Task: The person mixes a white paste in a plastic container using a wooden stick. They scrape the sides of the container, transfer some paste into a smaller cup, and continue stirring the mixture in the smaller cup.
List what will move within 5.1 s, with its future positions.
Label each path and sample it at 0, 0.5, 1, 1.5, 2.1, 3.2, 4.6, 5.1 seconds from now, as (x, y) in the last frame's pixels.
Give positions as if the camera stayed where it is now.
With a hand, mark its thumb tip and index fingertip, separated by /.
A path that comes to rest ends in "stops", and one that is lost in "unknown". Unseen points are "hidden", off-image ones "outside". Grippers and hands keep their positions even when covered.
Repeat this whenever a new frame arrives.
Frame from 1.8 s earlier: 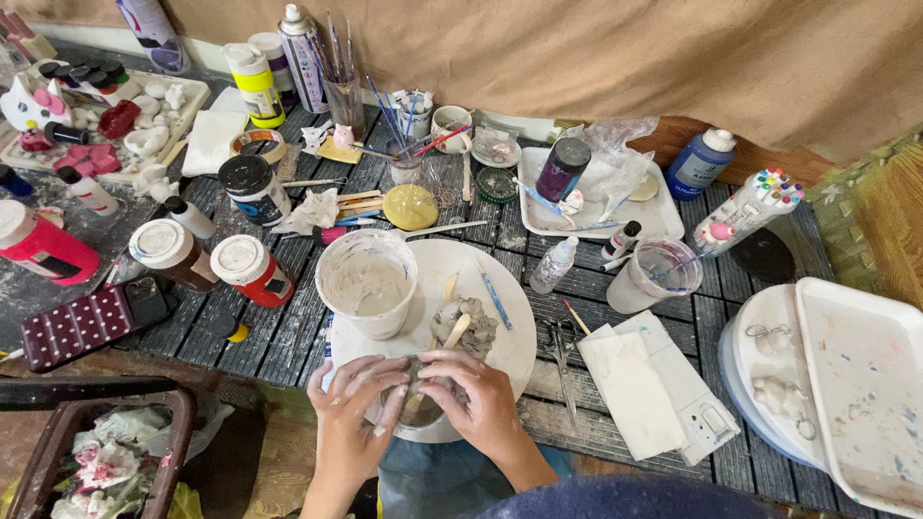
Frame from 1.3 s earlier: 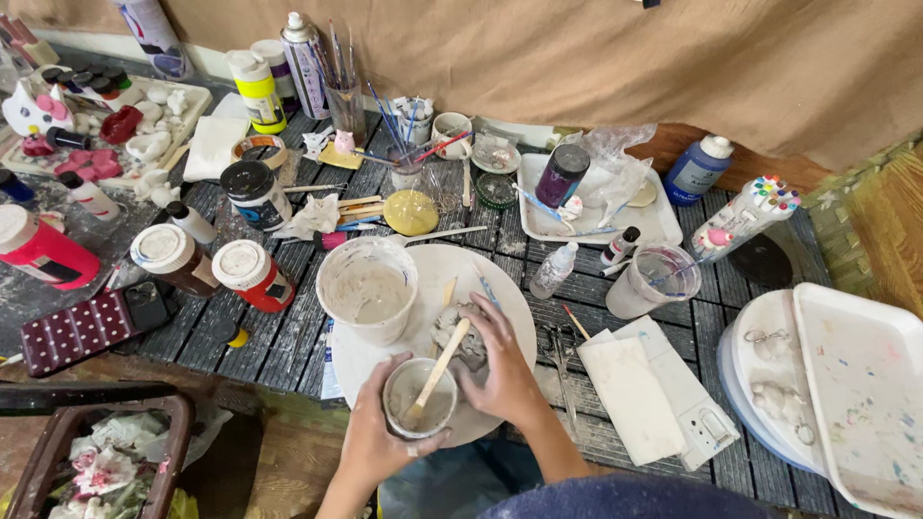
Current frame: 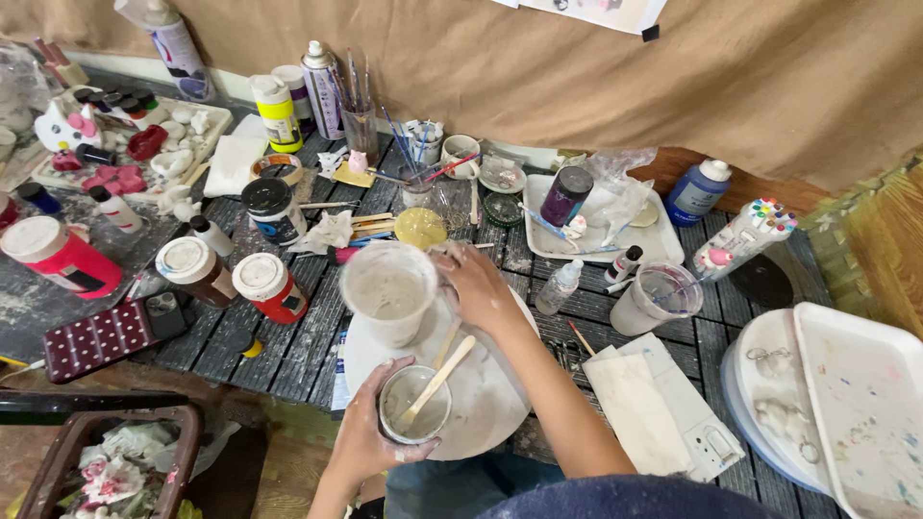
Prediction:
small clear plastic cup of paste: (415, 404) (410, 399) (419, 402) (455, 401) (454, 404) (453, 404) (456, 395) (456, 395)
wooden stirring stick: (437, 381) (437, 381) (449, 403) (477, 396) (470, 414) (473, 416) (466, 402) (473, 407)
large paste-coated plastic cup: (389, 290) (389, 290) (389, 290) (389, 290) (389, 290) (389, 290) (309, 357) (285, 316)
lump of grey clay: (446, 267) (441, 272) (410, 270) stops
left hand: (434, 444)/(389, 362) (412, 441)/(376, 351) (442, 452)/(401, 355) (469, 452)/(443, 358) (463, 454)/(444, 359) (462, 464)/(422, 364) (335, 356)/(283, 327) (335, 346)/(272, 328)
right hand: (448, 288)/(433, 258) (451, 284)/(448, 264) (493, 393)/(477, 393) (520, 393)/(509, 398) (505, 409)/(498, 417) (507, 410)/(493, 415) (507, 417)/(494, 415) (512, 418)/(500, 413)

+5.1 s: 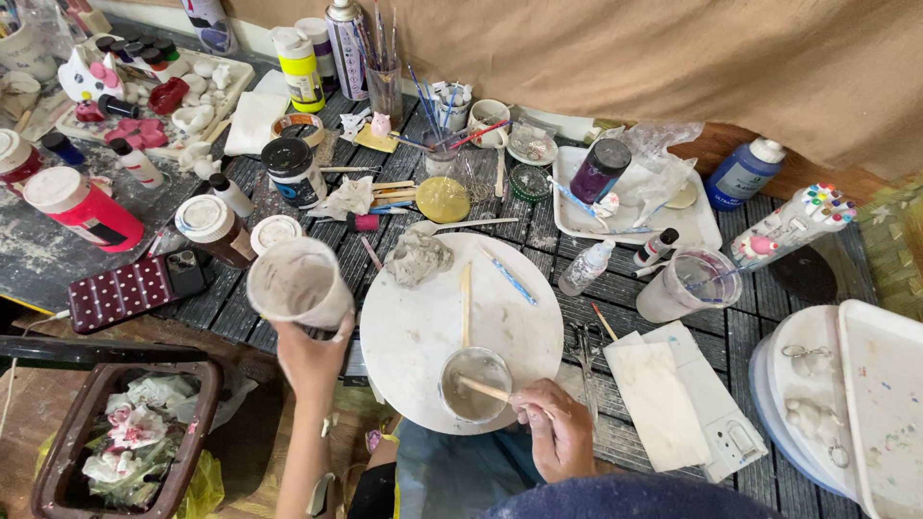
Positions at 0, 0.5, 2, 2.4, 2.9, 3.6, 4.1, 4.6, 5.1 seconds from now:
small clear plastic cup of paste: (476, 385) (476, 385) (476, 385) (495, 382) stops
wooden stirring stick: (489, 389) (506, 405) (518, 398) (518, 401) (535, 391) (534, 390) (542, 379) stops
large paste-coated plastic cup: (300, 285) (319, 270) (305, 270) stops
lump of grey clay: (418, 258) (418, 258) (418, 258) (418, 258) (418, 258) (418, 258) (440, 267) (443, 261) (479, 275)
left hand: (351, 317)/(288, 295) (359, 304)/(291, 279) (305, 345)/(302, 348) (507, 438)/(465, 344) (480, 417)/(454, 361) (473, 385)/(467, 363) (441, 293)/(421, 245) (438, 278)/(428, 248) (464, 309)/(446, 264)
right hand: (529, 403)/(517, 397) (551, 407)/(537, 401) (556, 392)/(540, 388) (555, 399)/(543, 395) (561, 400)/(550, 395) (557, 399)/(545, 395) (620, 381)/(568, 345) (476, 311)/(478, 298) (468, 301)/(467, 263)

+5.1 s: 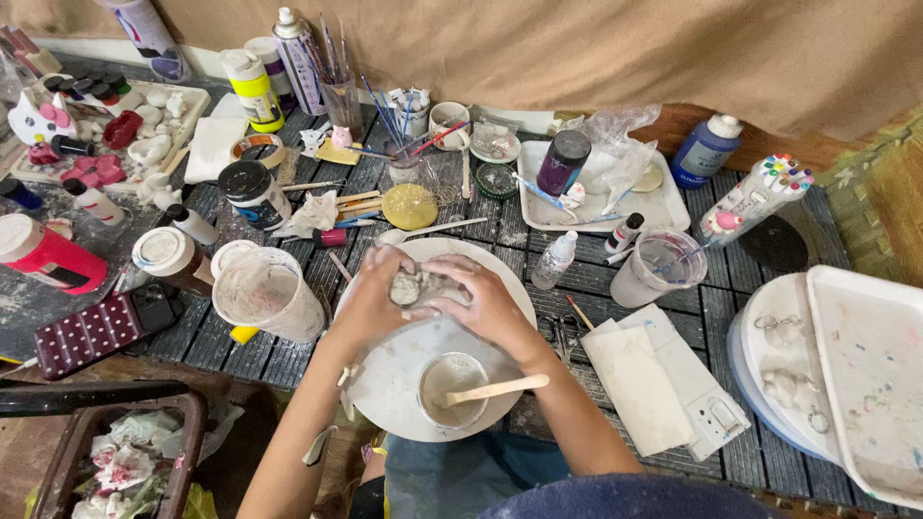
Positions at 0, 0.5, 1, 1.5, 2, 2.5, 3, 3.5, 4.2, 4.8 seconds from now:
lump of grey clay: (412, 287) (423, 292) (418, 291) (416, 288) (427, 290) (433, 287) (412, 290) (414, 292) (414, 294) (401, 250)
left hand: (431, 315)/(408, 273) (443, 315)/(423, 276) (429, 303)/(421, 274) (418, 290)/(413, 275) (406, 293)/(417, 267) (443, 286)/(440, 258) (400, 273)/(400, 253) (418, 288)/(397, 256) (426, 293)/(406, 261) (423, 264)/(400, 230)
right hand: (433, 307)/(429, 268) (447, 291)/(440, 277) (433, 302)/(430, 277) (438, 292)/(435, 271) (447, 291)/(450, 259) (452, 285)/(455, 266) (429, 289)/(427, 268) (435, 280)/(430, 266) (442, 294)/(432, 267) (491, 277)/(480, 267)

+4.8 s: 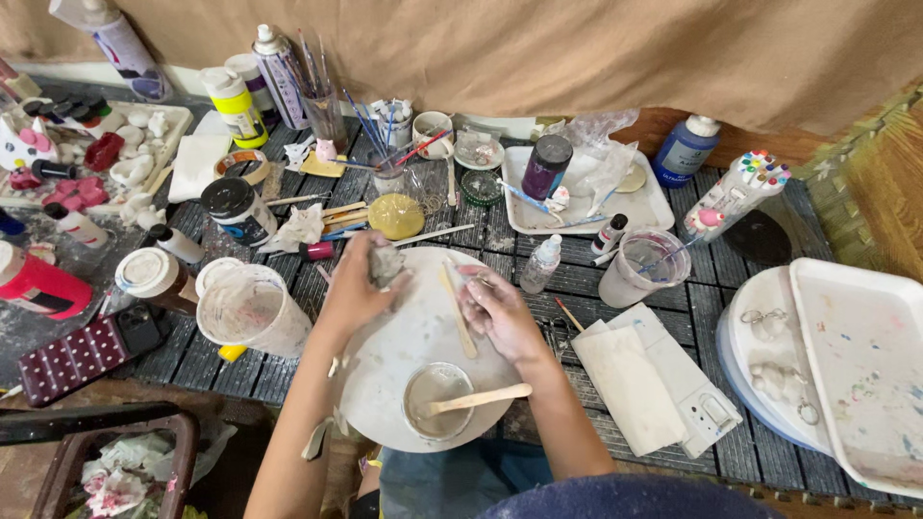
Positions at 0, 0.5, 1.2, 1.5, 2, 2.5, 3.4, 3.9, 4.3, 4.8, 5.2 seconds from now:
lump of grey clay: (384, 264) (434, 283) (410, 289) stops
left hand: (406, 276)/(381, 243) (450, 293)/(458, 256) (421, 385)/(422, 353) (411, 383)/(414, 351) (419, 402)/(418, 367) (405, 396)/(406, 376) (383, 389)/(378, 372) (392, 391)/(389, 374) (409, 401)/(404, 377) (391, 400)/(391, 381) (391, 407)/(388, 378)
right hand: (474, 286)/(463, 277) (486, 310)/(471, 289) (448, 363)/(442, 354) (438, 370)/(433, 349) (447, 373)/(439, 368) (436, 392)/(431, 378) (437, 389)/(432, 371) (430, 399)/(426, 392) (425, 382)/(421, 372) (434, 389)/(431, 372) (437, 394)/(443, 380)

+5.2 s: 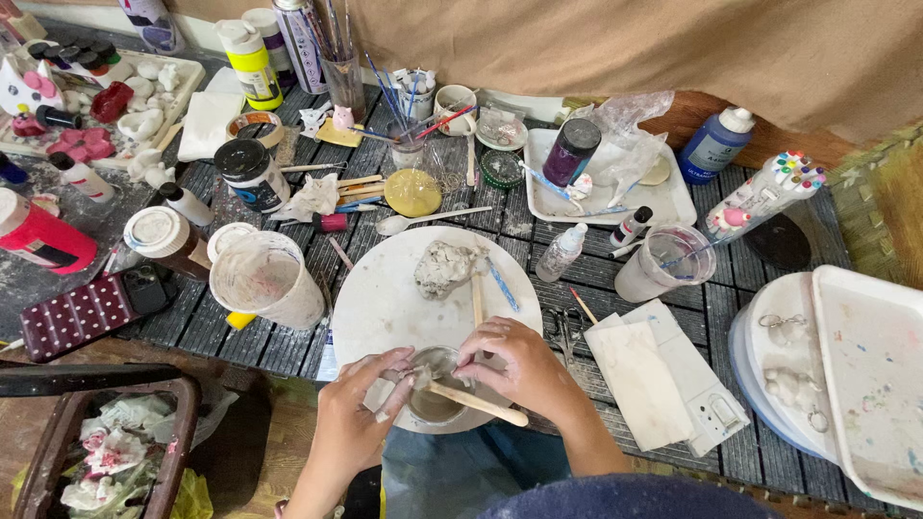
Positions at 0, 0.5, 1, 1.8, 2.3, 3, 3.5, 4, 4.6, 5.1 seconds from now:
small clear plastic cup of paste: (436, 388) (436, 388) (436, 388) (439, 390) (439, 388) (452, 384) (460, 381) (468, 371) stops
wooden stirring stick: (477, 404) (477, 404) (477, 404) (486, 394) (478, 396) (496, 395) (493, 382) (510, 384) (516, 384) (518, 381)
left hand: (410, 385)/(408, 356) (428, 390)/(426, 370) (408, 384)/(398, 371) (464, 441)/(424, 338) (463, 440)/(416, 332) (479, 433)/(425, 338) (477, 433)/(443, 325) (476, 423)/(439, 327) stops
right hand: (456, 375)/(463, 362) (445, 383)/(441, 367) (458, 380)/(454, 369) (492, 402)/(485, 400) (501, 394)/(486, 394) (510, 385)/(491, 391) (515, 389)/(501, 385) (523, 378)/(506, 380) (535, 375)/(519, 374) (535, 371)/(519, 374)

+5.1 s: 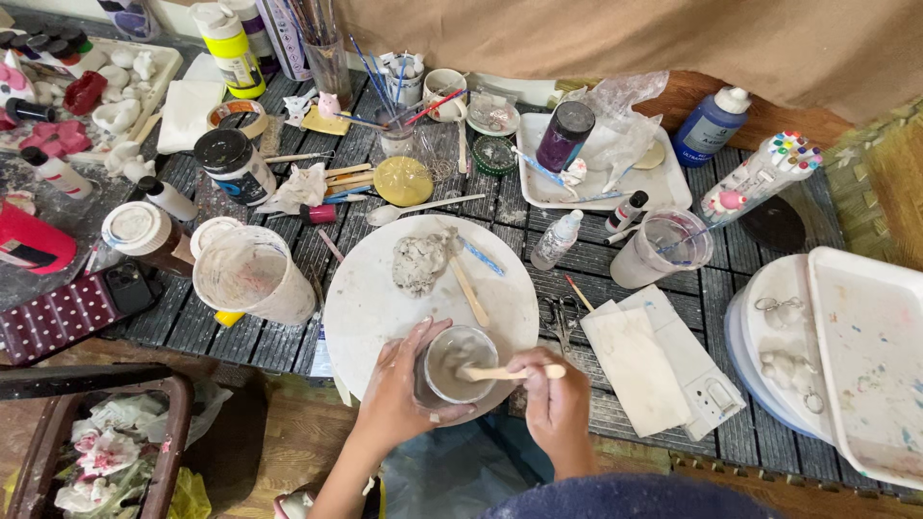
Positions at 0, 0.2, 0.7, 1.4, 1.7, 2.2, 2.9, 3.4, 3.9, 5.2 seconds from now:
right hand: (529, 363)/(513, 366) (517, 366)/(502, 367) (529, 360)/(515, 359) (518, 366)/(503, 367) (516, 364)/(500, 367) (515, 366)/(504, 367) (529, 351)/(515, 355) (522, 346)/(505, 352) (525, 345)/(505, 353) (513, 346)/(500, 355)

